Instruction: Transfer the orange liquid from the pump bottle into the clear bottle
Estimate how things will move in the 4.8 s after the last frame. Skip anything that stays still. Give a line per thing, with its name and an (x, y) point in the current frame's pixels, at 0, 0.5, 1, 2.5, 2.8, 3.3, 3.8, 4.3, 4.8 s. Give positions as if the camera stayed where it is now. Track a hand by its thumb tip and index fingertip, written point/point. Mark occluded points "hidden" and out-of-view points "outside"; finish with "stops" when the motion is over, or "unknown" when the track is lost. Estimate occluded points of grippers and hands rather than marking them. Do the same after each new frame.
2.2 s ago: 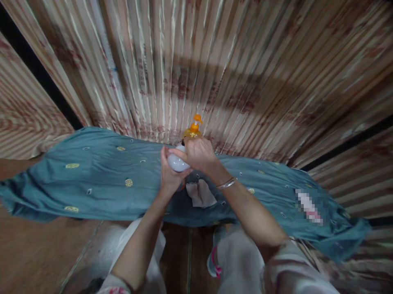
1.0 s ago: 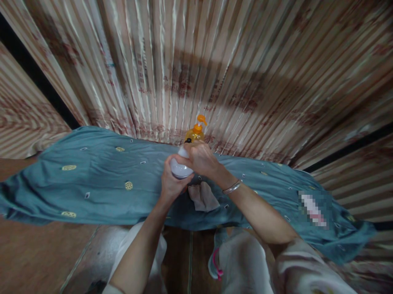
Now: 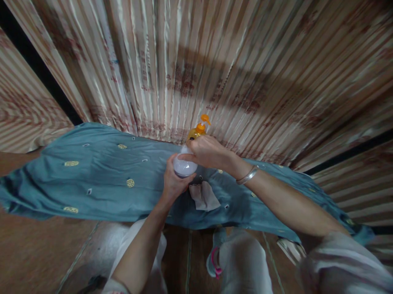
left hand: (193, 174)/(176, 155) (194, 174)/(177, 155) (193, 174)/(176, 155) (195, 175)/(177, 153) (196, 175)/(174, 152) (166, 164)/(160, 149) (184, 149)/(179, 142) (187, 153)/(186, 146) (187, 155)/(187, 146)
right hand: (177, 155)/(192, 151) (187, 159)/(188, 153) (182, 162)/(183, 149) (172, 207)/(172, 196) (172, 208)/(174, 195) (200, 194)/(200, 186) (189, 145)/(196, 143) (182, 141)/(194, 141) (187, 146)/(192, 143)

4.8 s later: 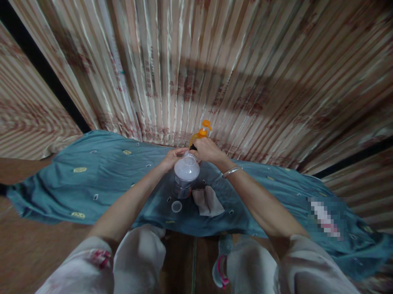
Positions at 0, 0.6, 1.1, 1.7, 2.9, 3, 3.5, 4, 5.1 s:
black bottle cap: (193, 148) (192, 148) (192, 149) (192, 149) (205, 192) (194, 207) (191, 209) (188, 210) (188, 210)
right hand: (189, 150)/(194, 147) (192, 149)/(191, 145) (193, 149)/(190, 146) (193, 150)/(189, 147) (204, 196)/(201, 190) (193, 211)/(190, 204) (189, 212)/(190, 200) (180, 189)/(192, 170) (201, 168)/(195, 161)

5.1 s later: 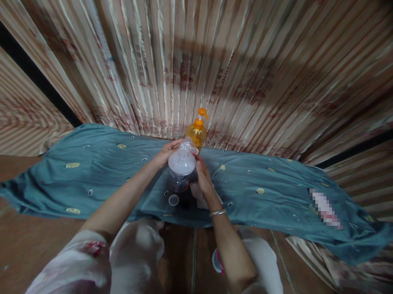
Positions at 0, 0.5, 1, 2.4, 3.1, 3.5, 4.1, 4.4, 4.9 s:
large clear plastic bottle: (181, 169) (181, 169) (181, 168) (226, 191) (252, 211) (249, 206) (251, 204) (254, 203) (258, 205)
small clear bottle with pink label: (190, 148) (190, 148) (183, 146) (197, 154) (208, 175) (214, 181) (219, 185) stops
left hand: (186, 152)/(186, 142) (186, 153)/(186, 142) (183, 147)/(183, 145) (204, 157)/(192, 141) (215, 183)/(208, 166) (220, 191)/(214, 172) (223, 194)/(219, 175) (224, 195)/(222, 175) (225, 196)/(224, 176)
right hand: (198, 161)/(192, 154) (201, 158)/(192, 152) (181, 182)/(189, 162) (210, 208)/(212, 191) (238, 221)/(242, 210) (237, 217)/(247, 203) (243, 218)/(251, 197) (247, 219)/(256, 196) (253, 220)/(262, 196)

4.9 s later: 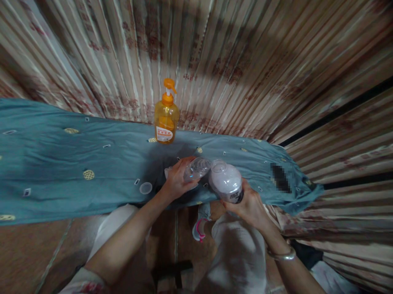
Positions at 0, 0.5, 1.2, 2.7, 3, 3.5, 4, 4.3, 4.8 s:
large clear plastic bottle: (228, 185) (233, 187) (241, 191) (246, 194) (247, 195) (247, 194) stops
small clear bottle with pink label: (195, 171) (196, 173) (200, 175) stops
left hand: (198, 180)/(197, 161) (198, 181)/(199, 162) (198, 183)/(202, 163) stops
right hand: (223, 199)/(232, 175) (228, 200)/(237, 176) (234, 204)/(244, 181) (242, 207)/(250, 184) (244, 207)/(252, 184) (246, 208)/(253, 185) (248, 208)/(252, 184) stops

